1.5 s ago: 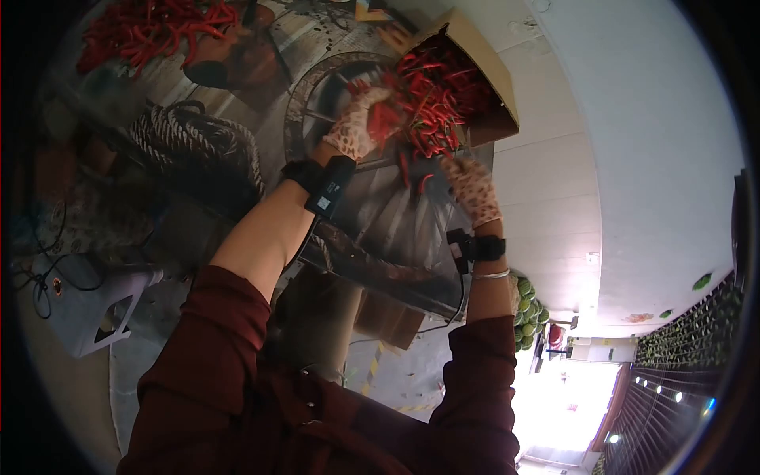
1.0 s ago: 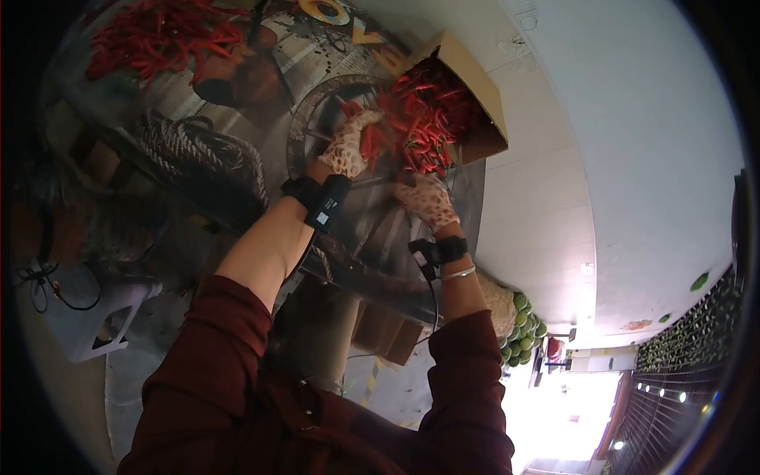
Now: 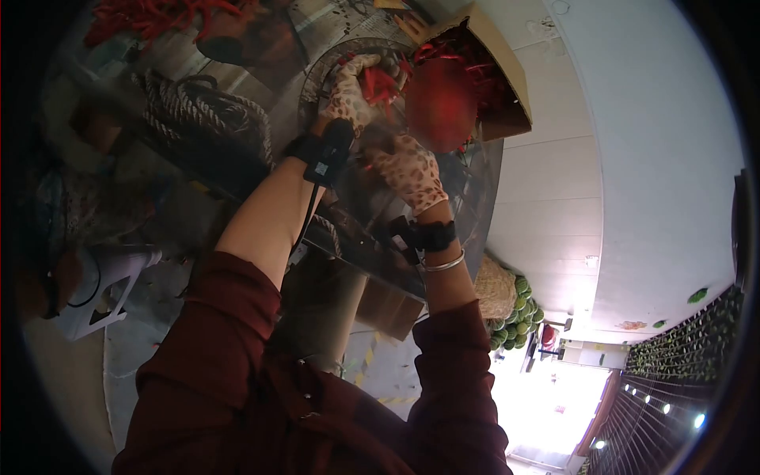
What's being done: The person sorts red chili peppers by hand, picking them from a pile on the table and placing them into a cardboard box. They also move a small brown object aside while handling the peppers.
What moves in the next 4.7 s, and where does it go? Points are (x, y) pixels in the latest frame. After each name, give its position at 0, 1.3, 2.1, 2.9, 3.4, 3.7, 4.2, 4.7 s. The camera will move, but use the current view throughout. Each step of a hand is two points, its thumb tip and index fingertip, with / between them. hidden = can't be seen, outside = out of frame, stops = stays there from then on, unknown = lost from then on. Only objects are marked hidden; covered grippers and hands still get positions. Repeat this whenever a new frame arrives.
bunch of red chili peppers: (378, 85) (394, 115) (397, 112) (401, 113) (401, 118) (399, 119) (399, 127) (407, 128)
left hand: (370, 58)/(380, 59) (398, 85)/(410, 85) (406, 86)/(411, 87) (410, 87)/(416, 88) (407, 129)/(419, 102) (405, 126)/(421, 94) (403, 120)/(411, 85) (408, 96)/(420, 78)
right hand: (377, 149)/(388, 145) (418, 99)/(423, 93) (440, 134)/(449, 133) (463, 123)/(461, 118) (424, 107)/(427, 94) (419, 117)/(419, 97) (402, 98)/(420, 87) (398, 110)/(413, 90)

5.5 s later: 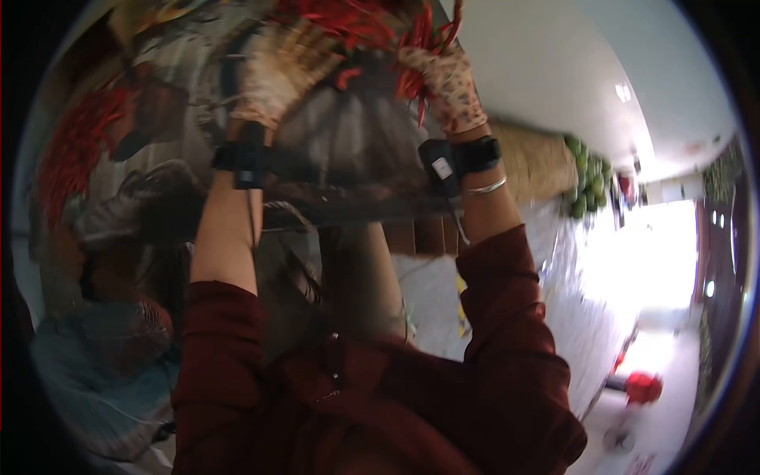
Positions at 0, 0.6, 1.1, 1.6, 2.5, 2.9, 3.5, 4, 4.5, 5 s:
bunch of red chili peppers: (418, 65) (506, 234) (433, 235) hidden hidden hidden hidden hidden hidden hidden
small curved red chili pepper: (347, 77) (347, 77) (347, 77) (347, 77) (347, 77) (347, 77) (329, 55) (341, 64) stops
left hand: (282, 30)/(316, 25) (270, 33)/(307, 26) (274, 29)/(307, 28) (272, 31)/(300, 26) (262, 33)/(282, 27) (318, 39)/(326, 39) (304, 49)/(289, 42) (301, 54)/(287, 41) (289, 45)/(275, 29) (308, 55)/(296, 41)
right hand: (409, 59)/(407, 49) (497, 232)/(500, 229) (442, 227)/(451, 222) (472, 213)/(470, 214) (418, 23)/(405, 37) (415, 29)/(403, 40) (407, 30)/(394, 36) (404, 30)/(393, 35) stops

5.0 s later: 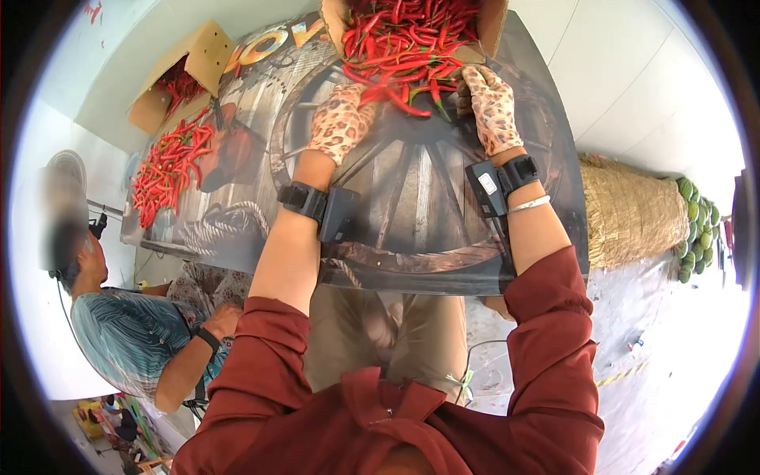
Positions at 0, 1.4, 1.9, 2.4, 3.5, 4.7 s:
bunch of red chili peppers: hidden (471, 92) (473, 93) (478, 96) (475, 97) (449, 107)
left hand: (373, 104)/(362, 88) (407, 105)/(394, 79) (409, 114)/(400, 99) (385, 98)/(378, 90) (419, 113)/(398, 83) (437, 114)/(422, 89)
right hand: (467, 69)/(459, 74) (480, 70)/(467, 74) (482, 66)/(465, 75) (484, 69)/(467, 74) (482, 71)/(465, 72) (445, 109)/(434, 78)

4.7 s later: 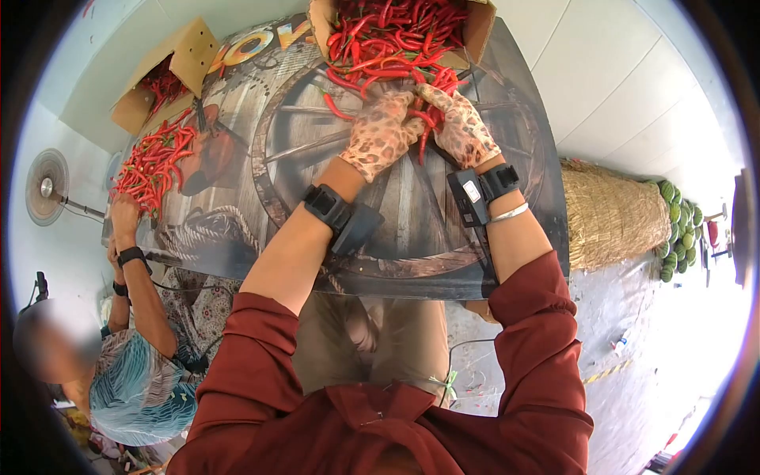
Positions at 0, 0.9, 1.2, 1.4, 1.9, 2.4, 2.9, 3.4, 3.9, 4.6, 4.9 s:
bunch of red chili peppers: (432, 114) (455, 108) stops
left hand: (420, 121)/(406, 95) (398, 144)/(391, 131) (406, 125)/(394, 116) (427, 134)/(408, 114) (421, 125)/(407, 118) (398, 111)/(396, 109) (407, 132)/(392, 123) (429, 163)/(409, 124) (417, 158)/(409, 129) (400, 136)/(397, 113) (409, 137)/(398, 114)
right hand: (428, 116)/(418, 85) (459, 79)/(449, 76) (458, 80)/(441, 73) (449, 82)/(434, 75) (447, 80)/(434, 78) (450, 79)/(437, 75) stops

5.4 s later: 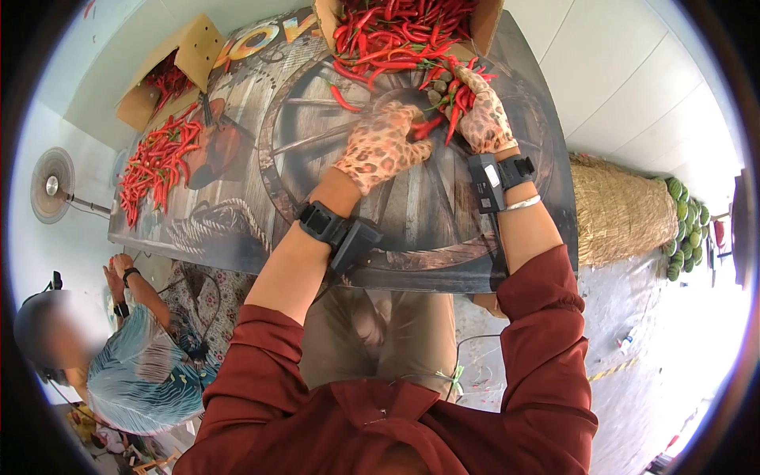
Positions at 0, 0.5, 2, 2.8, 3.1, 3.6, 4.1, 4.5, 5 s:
bunch of red chili peppers: (460, 100) (460, 100) (437, 108) (429, 116) (429, 117) (430, 118) (542, 173) (602, 318) (517, 288)
left hand: (428, 146)/(415, 113) (415, 141)/(414, 119) (398, 99)/(393, 95) (390, 89)/(400, 86) (385, 87)/(394, 82) stops
right hand: (464, 69)/(447, 65) (463, 71)/(447, 66) (423, 97)/(415, 87) (415, 96)/(407, 80) (420, 96)/(411, 81) (424, 89)/(412, 83) (553, 148)/(544, 135) (618, 306)/(623, 287) (529, 284)/(545, 281)

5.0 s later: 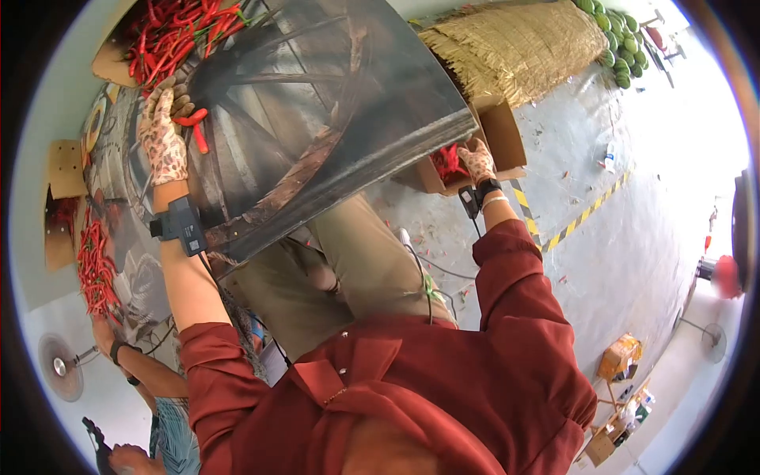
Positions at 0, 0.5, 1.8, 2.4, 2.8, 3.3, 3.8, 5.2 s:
short red chili pepper: (199, 138) (199, 138) (199, 138) (202, 131) (160, 120) (154, 116) (220, 94) (229, 95)
left hand: (165, 92)/(171, 80) (166, 93)/(171, 83) (159, 100)/(167, 89) (200, 151)/(189, 131) (160, 130)/(147, 112) (156, 118)/(151, 115) (213, 66)/(211, 61) (199, 65)/(170, 49)
right hand: (458, 150)/(475, 139) (469, 147)/(466, 160) (190, 61)/(191, 74) (190, 59)/(189, 69) (194, 57)/(192, 65) (192, 58)/(191, 63) (183, 55)/(183, 50) (206, 30)/(192, 49)

